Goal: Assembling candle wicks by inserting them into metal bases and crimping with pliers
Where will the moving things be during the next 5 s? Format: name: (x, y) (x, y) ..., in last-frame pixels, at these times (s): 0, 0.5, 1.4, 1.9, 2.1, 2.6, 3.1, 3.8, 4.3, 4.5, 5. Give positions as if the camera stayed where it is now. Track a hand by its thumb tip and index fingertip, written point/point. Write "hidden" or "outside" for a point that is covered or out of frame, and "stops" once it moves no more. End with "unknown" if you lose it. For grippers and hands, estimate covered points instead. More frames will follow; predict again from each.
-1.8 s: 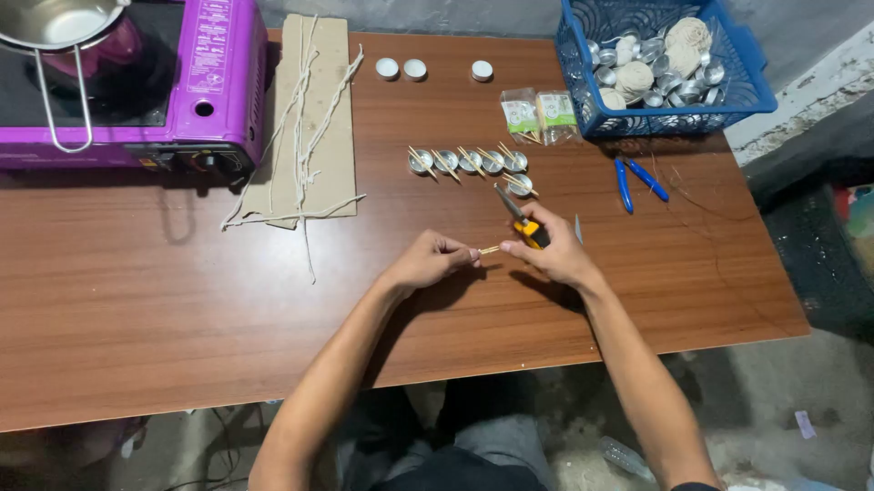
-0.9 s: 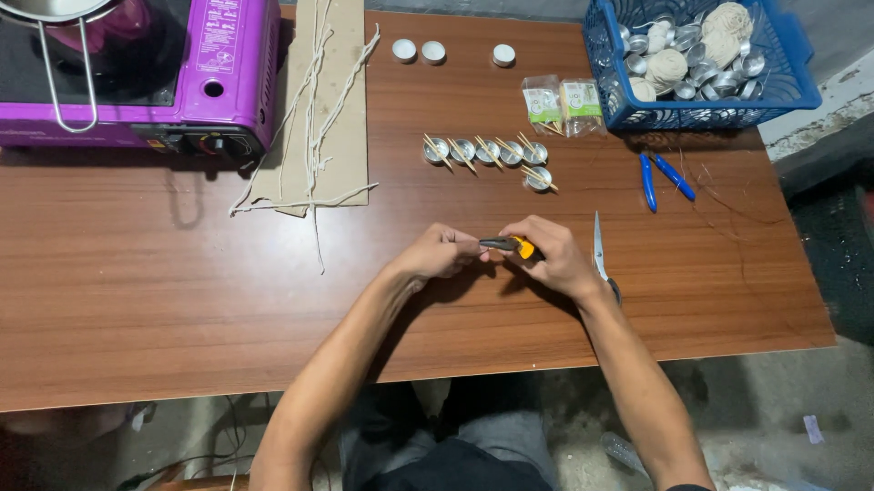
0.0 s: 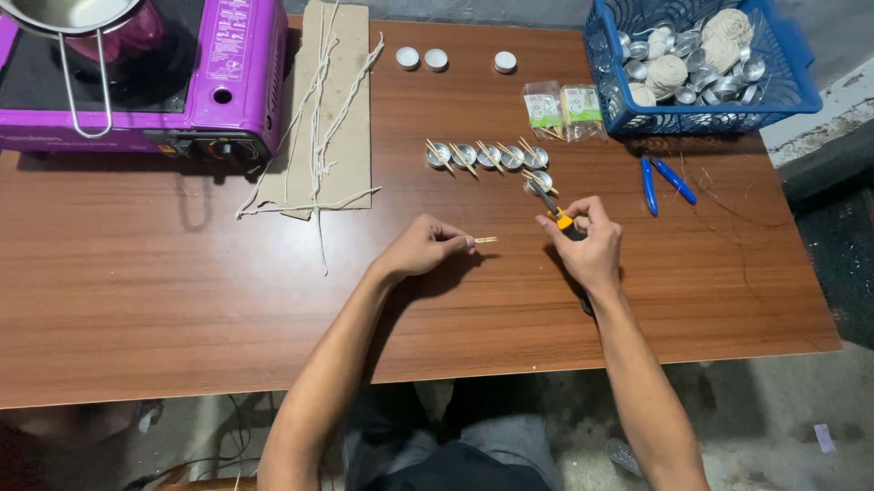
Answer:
yellow and black needle-nose pliers: (561, 220) (537, 219) (518, 238) (516, 239) stops
toothpick pair wick holder: (481, 241) (465, 229) (465, 237) (465, 239) (465, 239) (464, 241) stops
left hand: (470, 243)/(481, 249) (454, 234)/(461, 237) (454, 242)/(462, 241) (454, 241)/(461, 245) (455, 242)/(460, 252) (455, 243)/(457, 255) stops
right hand: (540, 219)/(568, 219) (516, 239)/(541, 217) (510, 252)/(529, 247) (508, 253)/(530, 251) (506, 253)/(530, 251) (506, 255)/(530, 253) (507, 255)/(529, 253) (507, 255)/(530, 253) (504, 260)/(527, 228) stops

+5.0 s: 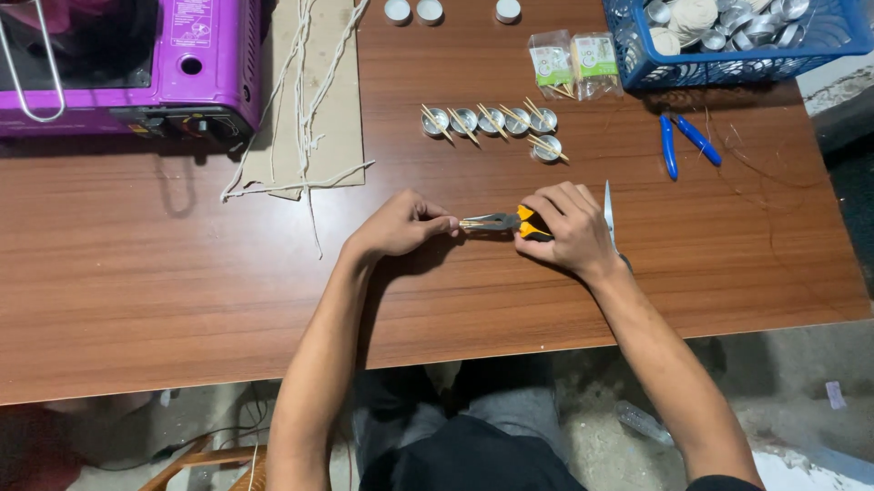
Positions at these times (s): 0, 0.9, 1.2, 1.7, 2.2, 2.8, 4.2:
yellow and black needle-nose pliers: (523, 221) (527, 222) (527, 221) (530, 218) (554, 200) (525, 213) (532, 207)
toothpick pair wick holder: (467, 224) (470, 225) (471, 225) (473, 223) (481, 222) (499, 228) (503, 222)
left hand: (454, 227)/(459, 239) (457, 231)/(466, 231) (458, 230)/(467, 230) (462, 232)/(470, 229) (468, 233)/(480, 226) (491, 231)/(497, 245) (480, 240)/(491, 227)
right hand: (506, 233)/(525, 205) (510, 231)/(530, 208) (510, 231)/(531, 208) (518, 223)/(530, 196) (533, 213)/(549, 191) (508, 231)/(507, 212) (513, 223)/(515, 205)

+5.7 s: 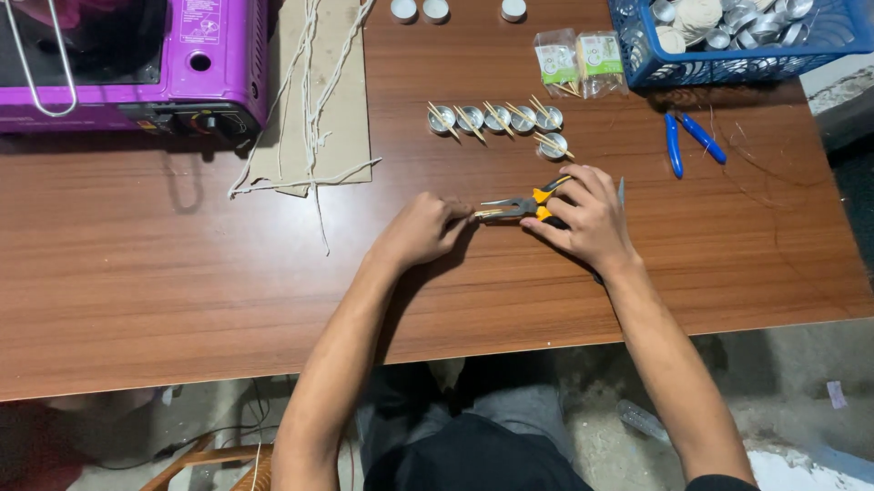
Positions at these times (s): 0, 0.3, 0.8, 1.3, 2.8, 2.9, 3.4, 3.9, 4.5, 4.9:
yellow and black needle-nose pliers: (538, 205) (539, 206) (539, 208) (537, 209) (540, 215) (539, 215) (541, 211) (542, 206) (576, 183) (526, 221)
toothpick pair wick holder: (485, 214) (484, 217) (485, 215) (486, 216) (490, 220) (490, 220) (491, 217) (494, 216) (474, 174) (482, 185)
left hand: (469, 224)/(476, 221) (468, 226)/(476, 223) (469, 225)/(479, 219) (470, 225)/(478, 220) (472, 231)/(483, 224) (472, 230)/(483, 222) (474, 227)/(483, 221) (476, 225)/(490, 217) (462, 188)/(471, 177) (472, 200)/(480, 187)
right hand: (522, 216)/(551, 214) (523, 218)/(553, 217) (524, 218)/(552, 217) (522, 219)/(551, 218) (529, 220)/(544, 200) (530, 219)/(543, 199) (535, 218)/(555, 194) (531, 213)/(561, 213) (551, 195)/(567, 202) (515, 228)/(517, 253)

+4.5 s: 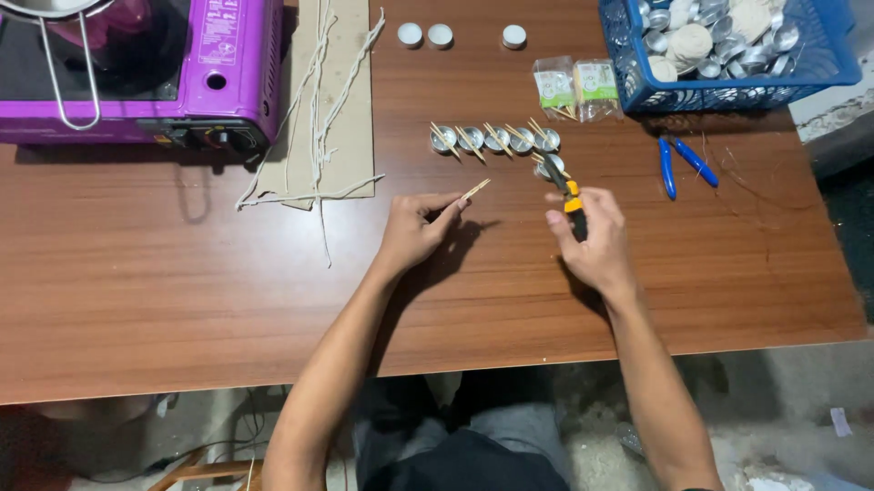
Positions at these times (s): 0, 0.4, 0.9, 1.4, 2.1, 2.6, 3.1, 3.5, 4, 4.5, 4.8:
yellow and black needle-nose pliers: (572, 202) (523, 237) (513, 238) (520, 245) (513, 253) (508, 251) (509, 256) (509, 254) (508, 255) stops
toothpick pair wick holder: (474, 191) (482, 202) (493, 212) (496, 219) (498, 223) (492, 220) stops
left hand: (462, 204)/(471, 194) (472, 216)/(479, 204) (479, 224)/(489, 213) (480, 230)/(494, 220) (485, 218)/(487, 245) (483, 215)/(476, 246) (480, 216)/(470, 245) stops
right hand: (548, 212)/(564, 220) (513, 244)/(515, 268) (506, 252)/(506, 278) (516, 263)/(522, 236) (502, 282)/(504, 269) (497, 282)/(483, 262) (504, 286)/(484, 271) (499, 283)/(496, 274) (501, 285)/(483, 267) (496, 285)/(481, 273) (494, 285)/(485, 277)

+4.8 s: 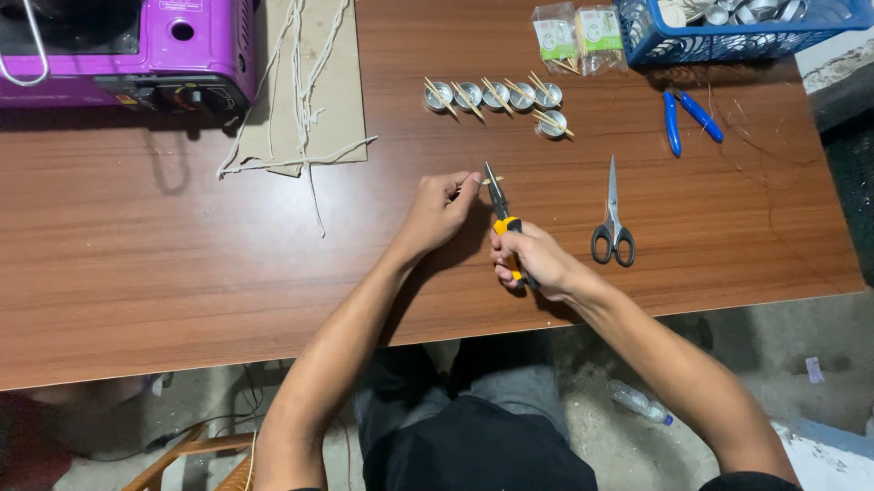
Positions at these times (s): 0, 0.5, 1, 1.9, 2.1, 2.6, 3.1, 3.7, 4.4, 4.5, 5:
yellow and black needle-nose pliers: (505, 224) (507, 220) (504, 223) (558, 204) (570, 191) (557, 190) (553, 195) (552, 200) stops
toothpick pair wick holder: (488, 181) (485, 178) (486, 180) (483, 182) (485, 184) (489, 189) (494, 194) (497, 199) stops
left hand: (475, 180)/(469, 205) (473, 176)/(467, 203) (474, 176)/(467, 204) (472, 180)/(459, 203) (475, 178)/(463, 206) (476, 185)/(469, 211) (483, 189)/(475, 215) (487, 193)/(477, 217) stops
right hand: (496, 252)/(487, 244) (507, 252)/(481, 242) (501, 254)/(484, 249) (560, 235)/(531, 210) (567, 221)/(538, 193) (567, 196)/(540, 166) (564, 200)/(541, 176) (563, 203)/(541, 185) (573, 205)/(565, 175) (574, 204)/(564, 180) (568, 202)/(557, 180)

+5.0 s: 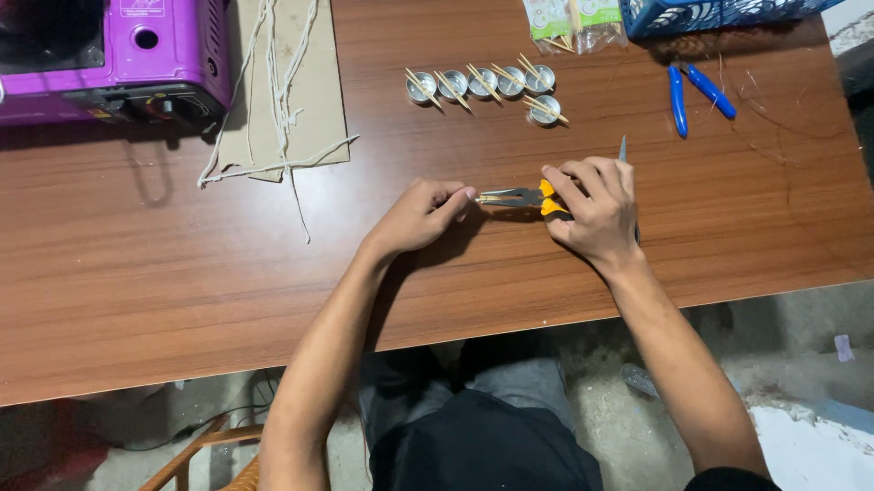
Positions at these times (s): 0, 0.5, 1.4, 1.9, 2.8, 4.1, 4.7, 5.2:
yellow and black needle-nose pliers: (545, 198) (547, 201) (547, 200) (546, 201) (545, 199) (517, 209) (499, 220) (499, 221)
toothpick pair wick holder: (483, 199) (485, 202) (485, 201) (484, 201) (484, 201) (468, 168) stops
left hand: (472, 193)/(462, 219) (471, 193)/(459, 222) (471, 195)/(458, 221) (471, 195)/(457, 221) (471, 192)/(456, 223) (453, 162)/(449, 201) stops
right hand: (561, 196)/(547, 173) (564, 201)/(554, 186) (561, 197)/(553, 189) (562, 196)/(555, 188) (556, 193)/(548, 178) (515, 221)/(496, 231) (503, 227)/(484, 248) (506, 228)/(512, 230)

